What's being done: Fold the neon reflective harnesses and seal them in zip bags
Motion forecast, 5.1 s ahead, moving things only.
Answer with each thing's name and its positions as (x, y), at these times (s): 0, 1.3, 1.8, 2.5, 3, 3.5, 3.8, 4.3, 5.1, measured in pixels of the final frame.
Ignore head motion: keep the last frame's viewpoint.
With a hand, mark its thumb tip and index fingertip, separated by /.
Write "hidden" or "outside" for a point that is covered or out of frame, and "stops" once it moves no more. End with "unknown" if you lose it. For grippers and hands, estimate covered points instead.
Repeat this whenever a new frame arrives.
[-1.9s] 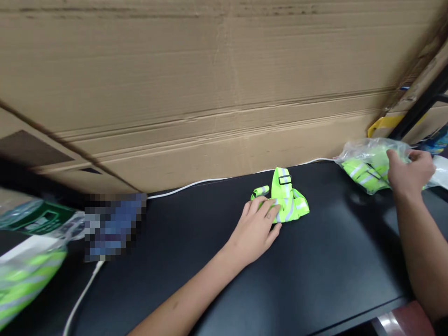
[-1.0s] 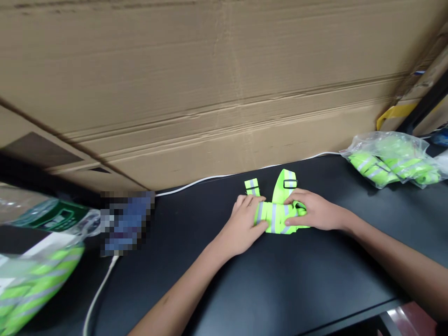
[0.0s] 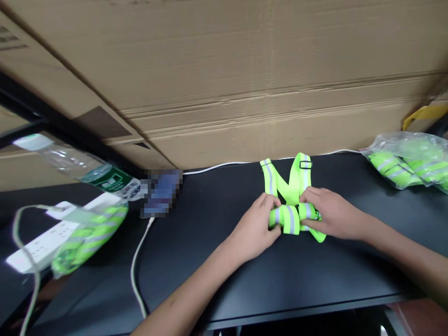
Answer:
neon reflective harness with black buckle: (290, 205) (291, 229) (296, 218) (296, 227) (294, 225) (293, 224) (290, 226) (288, 226) (284, 220)
left hand: (273, 224)/(281, 211) (284, 271)/(287, 276) (293, 255)/(297, 229) (243, 273)/(243, 251) (269, 260)/(265, 240) (292, 246)/(285, 223) (304, 259)/(292, 223) (284, 225)/(264, 211) (284, 222)/(275, 214)
right hand: (303, 219)/(303, 211) (311, 277)/(311, 256) (309, 268)/(303, 229) (368, 226)/(376, 216) (362, 234)/(351, 221) (332, 214)/(330, 208) (325, 221)/(312, 212) (300, 235)/(289, 207) (286, 239)/(279, 207)

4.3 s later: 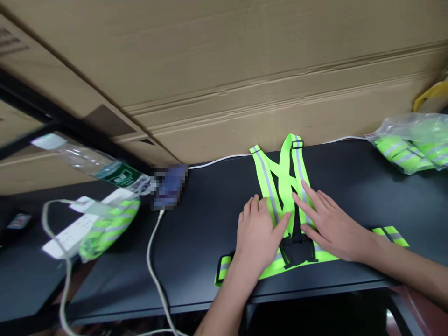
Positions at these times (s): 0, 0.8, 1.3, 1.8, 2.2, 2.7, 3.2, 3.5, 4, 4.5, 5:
neon reflective harness with black buckle: (289, 215) (285, 209) (284, 217) (286, 213) (291, 214) (290, 212) (305, 213) (305, 215) (304, 214) (303, 212) (293, 214)
left hand: (285, 213)/(265, 201) (285, 211)/(276, 203) (293, 265)/(287, 226) (281, 263)/(282, 230) (279, 266)/(291, 243) (281, 260)/(283, 244) (282, 259)/(282, 243) (295, 265)/(296, 246) (342, 249)/(347, 242) (341, 249)/(341, 236) (318, 248)/(318, 222)
right hand: (301, 223)/(289, 196) (286, 227)/(280, 196) (296, 253)/(282, 233) (303, 254)/(294, 248) (318, 256)/(306, 248) (348, 236)/(341, 219) outside outside outside/(433, 202) (446, 207)/(430, 194) (332, 239)/(322, 220)

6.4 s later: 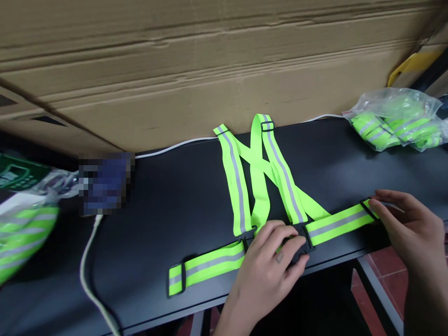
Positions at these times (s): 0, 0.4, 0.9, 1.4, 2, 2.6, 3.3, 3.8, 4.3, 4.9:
neon reflective harness with black buckle: (266, 205) (266, 203) (269, 203) (269, 202) (271, 202) (272, 203) (274, 203) (270, 203) (276, 209) (286, 207)
left hand: (302, 254)/(306, 244) (305, 251)/(308, 243) (238, 264)/(231, 245) (274, 256)/(273, 230) (285, 249)/(281, 228) (284, 258)/(278, 235) (287, 258)/(282, 234) (288, 256)/(273, 206) (293, 262)/(280, 210) (272, 265)/(275, 237)
right hand: (369, 200)/(375, 194) (309, 244)/(303, 230) (307, 254)/(298, 238) (312, 246)/(300, 226) (300, 240)/(287, 228) (306, 238)/(292, 226) (305, 248)/(291, 232) (287, 251)/(275, 238) (284, 252)/(273, 215) (362, 215)/(376, 206)

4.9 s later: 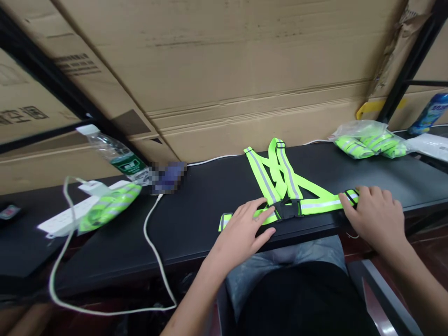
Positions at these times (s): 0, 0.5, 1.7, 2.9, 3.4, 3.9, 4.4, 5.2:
neon reflective harness with black buckle: (281, 189) (277, 188) (272, 192) (279, 187) (279, 184) (272, 183) (270, 183) (277, 191)
left hand: (270, 228)/(273, 210) (284, 248)/(285, 215) (277, 239)/(278, 218) (281, 195)/(272, 181) (285, 208)/(289, 201) (286, 215)/(293, 211) (291, 217)/(294, 204) (285, 244)/(287, 215)
right hand: (342, 194)/(356, 191) (337, 200)/(346, 202) (287, 217)/(275, 216) (257, 267)/(272, 214) (289, 239)/(284, 228) (289, 194)/(282, 196) (290, 193)/(284, 189) (297, 244)/(290, 212)

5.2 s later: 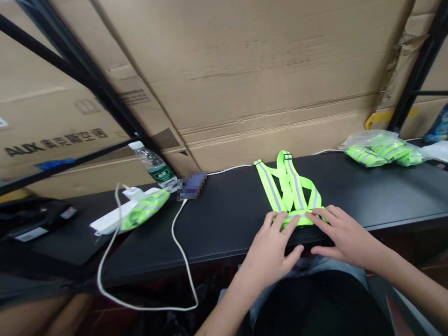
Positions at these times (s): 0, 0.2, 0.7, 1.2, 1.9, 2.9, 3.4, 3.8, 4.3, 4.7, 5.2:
neon reflective harness with black buckle: (291, 196) (292, 198) (299, 201) (297, 194) (293, 194) (293, 195) (296, 196) (297, 197) (296, 200) (299, 203) (299, 198)
left hand: (300, 247)/(301, 219) (298, 246)/(303, 223) (297, 235)/(298, 222) (290, 209)/(292, 197) (307, 216)/(301, 202) (312, 220)/(309, 201) (315, 226)/(309, 202) (307, 214)/(312, 202) (303, 214)/(307, 211) (305, 245)/(306, 222) (294, 204)/(296, 207)
right hand: (312, 248)/(305, 217) (313, 246)/(308, 221) (320, 234)/(310, 227) (306, 208)/(308, 187) (311, 206)/(302, 196) (310, 208)/(299, 193) (315, 211)/(313, 198) (315, 227)/(308, 205) (314, 236)/(306, 216) (317, 245)/(309, 224) (304, 201)/(316, 209)

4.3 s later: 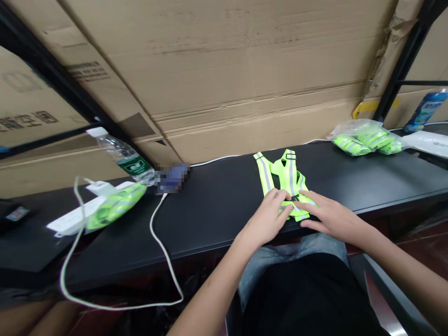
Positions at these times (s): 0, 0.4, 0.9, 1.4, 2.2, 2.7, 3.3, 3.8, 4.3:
neon reflective harness with black buckle: (285, 189) (287, 193) (288, 187) (279, 183) (282, 184) (280, 181) (278, 182) (280, 188) (283, 200)
left hand: (292, 203)/(296, 200) (292, 233)/(294, 211) (283, 193)/(284, 196) (275, 184)/(277, 180) (295, 205)/(286, 187) (289, 197)/(288, 186) (285, 196)/(288, 190) (285, 210)/(289, 192) (286, 231)/(289, 219)
right hand: (302, 223)/(294, 205) (304, 233)/(297, 212) (293, 191)/(304, 198) (286, 179)/(288, 177) (303, 201)/(301, 193) (298, 198)/(305, 192) (301, 199)/(297, 203) (297, 207)/(284, 197) (304, 224)/(295, 213)

